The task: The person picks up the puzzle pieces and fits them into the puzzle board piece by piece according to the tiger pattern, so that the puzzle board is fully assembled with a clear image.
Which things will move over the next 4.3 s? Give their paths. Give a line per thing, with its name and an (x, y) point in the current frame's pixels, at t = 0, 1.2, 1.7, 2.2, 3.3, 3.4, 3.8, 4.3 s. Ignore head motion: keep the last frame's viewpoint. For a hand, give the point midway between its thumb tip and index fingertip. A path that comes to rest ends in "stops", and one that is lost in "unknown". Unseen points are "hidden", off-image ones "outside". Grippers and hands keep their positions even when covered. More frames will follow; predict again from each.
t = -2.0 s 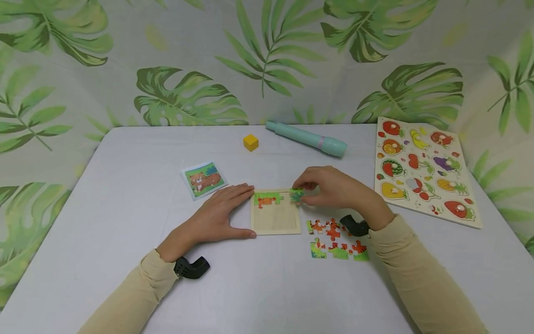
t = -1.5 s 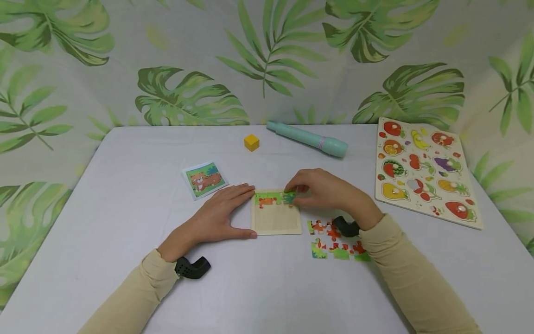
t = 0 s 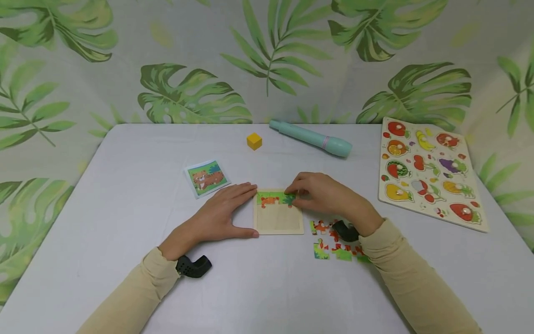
right hand: (293, 199) (295, 197) (306, 203) (314, 211) (320, 226) stops

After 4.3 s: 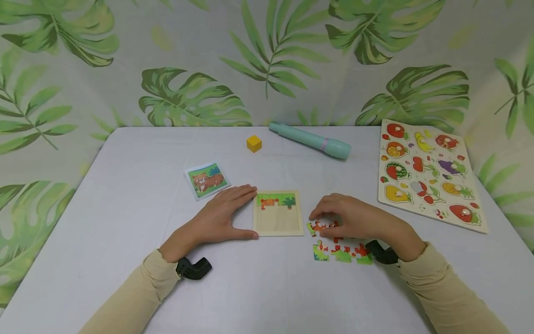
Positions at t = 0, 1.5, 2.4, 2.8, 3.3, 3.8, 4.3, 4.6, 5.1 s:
green and orange edge puzzle piece: (316, 227) (314, 225) (313, 224) (313, 224) (313, 222) (306, 215) (301, 212) (295, 211) (287, 210)
right hand: (318, 227) (316, 226) (315, 227) (316, 226) (316, 224) (310, 218) (305, 215) (299, 213) (291, 212)

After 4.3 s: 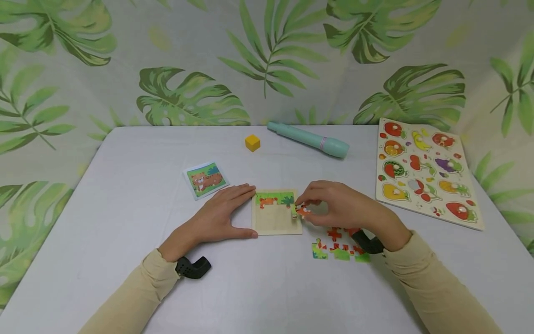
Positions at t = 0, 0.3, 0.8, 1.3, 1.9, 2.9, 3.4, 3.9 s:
green and orange edge puzzle piece: (300, 211) (294, 209) (285, 208) (279, 207) (274, 208) (271, 212) (267, 212) (264, 213)
right hand: (304, 213) (298, 212) (289, 211) (283, 209) (280, 203) (275, 211) (271, 211) (268, 213)

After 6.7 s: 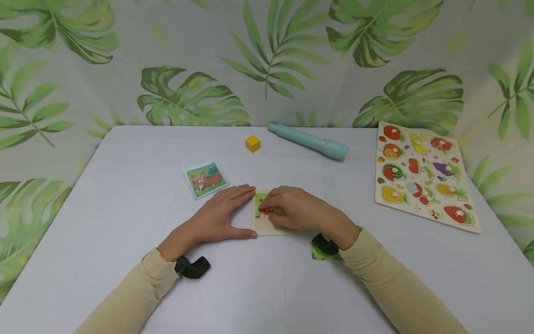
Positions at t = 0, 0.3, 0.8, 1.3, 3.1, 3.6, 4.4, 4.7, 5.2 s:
right hand: (269, 213) (271, 213) (282, 216) (298, 219) (332, 220) (333, 226) stops

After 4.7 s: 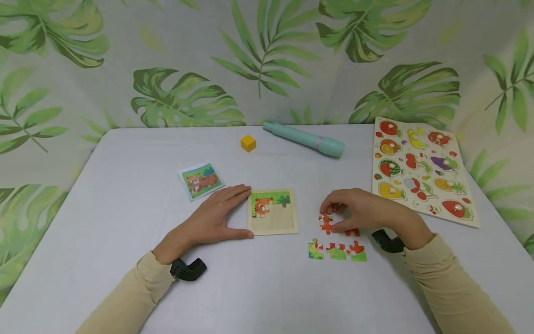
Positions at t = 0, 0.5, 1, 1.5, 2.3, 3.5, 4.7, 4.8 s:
orange cross-shaped puzzle piece: (326, 224) (326, 223) (326, 223) (326, 222) (321, 215) (312, 209) (299, 205) (297, 205)
right hand: (329, 222) (330, 222) (329, 222) (329, 221) (324, 214) (315, 209) (302, 203) (300, 203)

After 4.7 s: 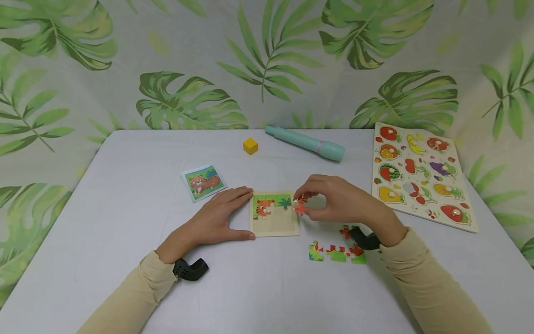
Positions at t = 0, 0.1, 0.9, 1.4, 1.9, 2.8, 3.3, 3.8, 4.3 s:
orange cross-shaped puzzle piece: (300, 207) (299, 207) (289, 206) (282, 209) (275, 211) stops
right hand: (303, 205) (302, 205) (292, 204) (286, 206) (279, 210) (277, 213) stops

